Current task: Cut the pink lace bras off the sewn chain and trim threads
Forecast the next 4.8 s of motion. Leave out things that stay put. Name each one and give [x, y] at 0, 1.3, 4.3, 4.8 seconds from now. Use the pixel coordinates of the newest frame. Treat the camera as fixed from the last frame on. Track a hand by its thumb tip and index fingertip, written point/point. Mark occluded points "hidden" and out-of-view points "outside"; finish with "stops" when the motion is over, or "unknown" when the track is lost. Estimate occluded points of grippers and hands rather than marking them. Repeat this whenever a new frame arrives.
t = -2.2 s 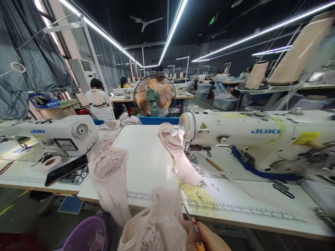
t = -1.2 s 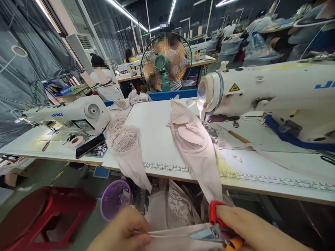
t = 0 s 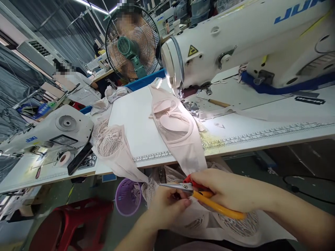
scissors with red and orange handles: [191, 189] [182, 183] [224, 210] [223, 212]
pink lace bra: [209, 223] [215, 220] [219, 227] [219, 218]
left hand: [193, 201]/[184, 204] [185, 195]/[179, 186] [225, 230]/[213, 214] [187, 204]/[187, 201]
right hand: [200, 198]/[206, 195] [192, 195]/[197, 190] [215, 214]/[227, 228] unknown

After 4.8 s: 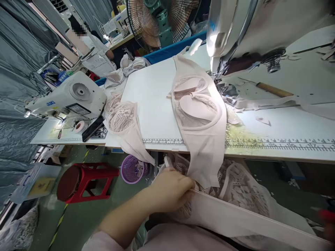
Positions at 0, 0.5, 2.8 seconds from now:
scissors with red and orange handles: [233, 213] [230, 214] [310, 202]
pink lace bra: [225, 216] [217, 230] [247, 233]
left hand: [192, 193]/[192, 190] [209, 208]/[207, 208] [240, 207]/[239, 170]

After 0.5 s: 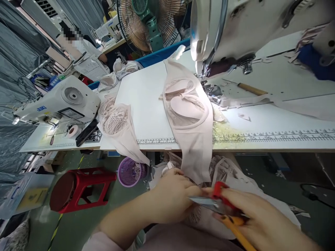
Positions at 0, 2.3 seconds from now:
scissors with red and orange handles: [221, 206] [280, 185]
pink lace bra: [209, 222] [233, 220]
left hand: [201, 202]/[199, 202] [225, 197]/[222, 162]
right hand: [218, 213]/[228, 218] [240, 197]/[247, 192]

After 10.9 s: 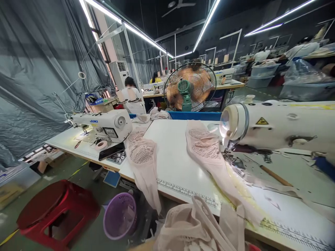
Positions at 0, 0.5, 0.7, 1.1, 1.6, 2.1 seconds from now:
scissors with red and orange handles: hidden hidden hidden outside outside [227, 241]

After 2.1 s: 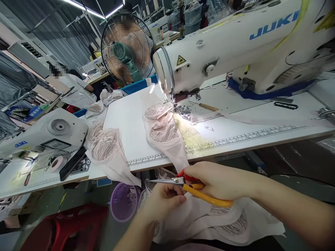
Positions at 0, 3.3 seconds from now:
scissors with red and orange handles: [184, 182] [204, 207]
left hand: [189, 199]/[182, 198] [187, 196]/[179, 208]
right hand: [193, 191]/[199, 189] [203, 222]/[219, 232]

